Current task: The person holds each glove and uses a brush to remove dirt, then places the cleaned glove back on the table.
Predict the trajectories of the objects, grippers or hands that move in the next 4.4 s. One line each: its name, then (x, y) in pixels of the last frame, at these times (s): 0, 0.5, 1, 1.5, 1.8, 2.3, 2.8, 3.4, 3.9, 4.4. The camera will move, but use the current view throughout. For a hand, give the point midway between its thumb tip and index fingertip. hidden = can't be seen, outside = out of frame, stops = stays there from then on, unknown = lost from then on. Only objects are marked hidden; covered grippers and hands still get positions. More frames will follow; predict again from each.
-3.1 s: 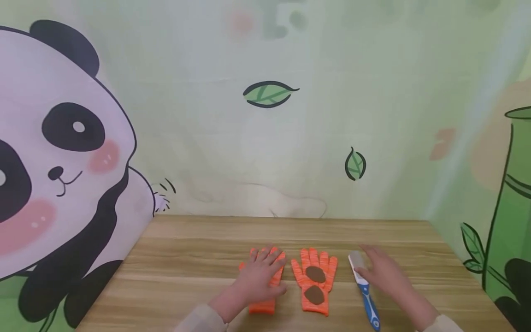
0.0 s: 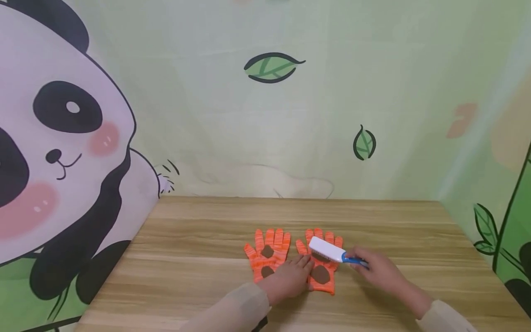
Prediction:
white brush with blue handle: (343, 256) (345, 262) (346, 263) (346, 262) (347, 255) (348, 262) (347, 260) (353, 253) (351, 252) (346, 259)

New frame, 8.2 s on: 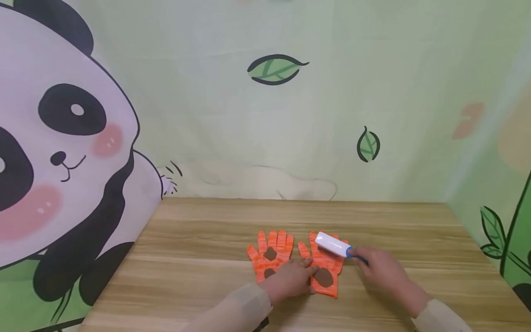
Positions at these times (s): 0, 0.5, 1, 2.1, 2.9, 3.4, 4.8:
white brush with blue handle: (348, 251) (350, 253) (350, 254) (353, 255) (357, 251) (365, 243) (354, 280)
left hand: (311, 270) (311, 270) (311, 269) (310, 271) (310, 272) (309, 271) (306, 292)
right hand: (341, 252) (342, 253) (342, 252) (346, 251) (352, 246) (355, 242) (343, 281)

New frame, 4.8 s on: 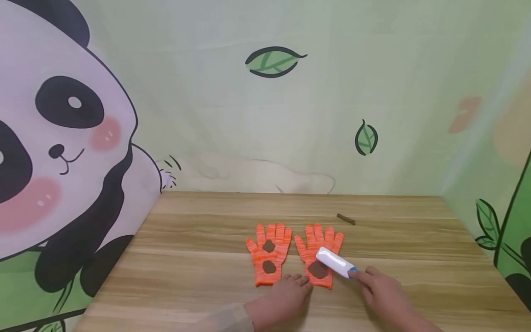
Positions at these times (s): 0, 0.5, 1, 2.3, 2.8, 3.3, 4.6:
white brush with blue handle: (351, 271) (345, 276) (347, 277) (345, 279) (351, 266) (346, 280) (345, 282)

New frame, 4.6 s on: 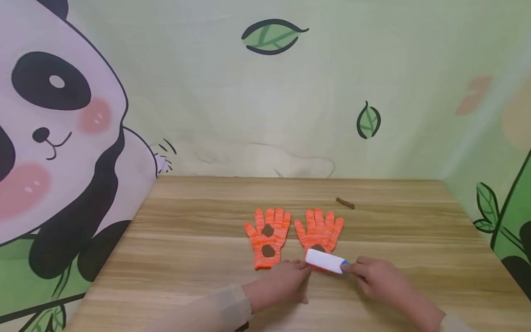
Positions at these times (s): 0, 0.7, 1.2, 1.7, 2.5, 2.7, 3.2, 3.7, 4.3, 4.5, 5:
white brush with blue handle: (344, 267) (348, 257) (349, 259) (345, 266) (342, 259) (344, 257) (344, 256) (345, 256) (378, 233) (376, 229) (359, 240)
brown dirt patch: (318, 250) (318, 250) (318, 250) (318, 250) hidden hidden hidden (328, 239) (354, 234) stops
left hand: (304, 276) (303, 276) (304, 275) (304, 276) (304, 276) (304, 276) (304, 275) (304, 275) (305, 273) (310, 262) unknown
right hand: (340, 258) (340, 256) (342, 257) (342, 259) (337, 258) (336, 257) (337, 255) (338, 255) (368, 232) (367, 228) (350, 239)

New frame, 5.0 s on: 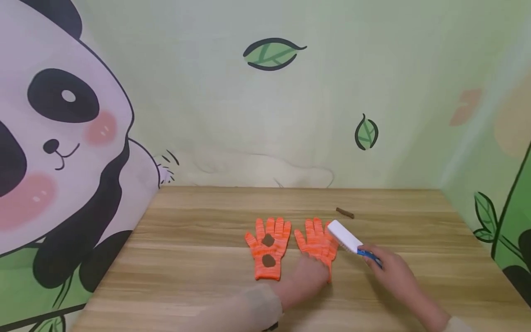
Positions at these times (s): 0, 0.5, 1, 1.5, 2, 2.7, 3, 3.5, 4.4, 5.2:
orange knit glove: (318, 246) (317, 244) (317, 233) (318, 223) (315, 242) (317, 251) (323, 224) (316, 242) (321, 264) (319, 261)
white brush with blue handle: (359, 249) (368, 253) (372, 253) (379, 247) (376, 248) (374, 250) (375, 244) (380, 244) (355, 258) (349, 258)
right hand: (350, 247) (359, 251) (363, 251) (369, 245) (367, 246) (365, 249) (366, 243) (370, 242) (349, 256) (341, 254)

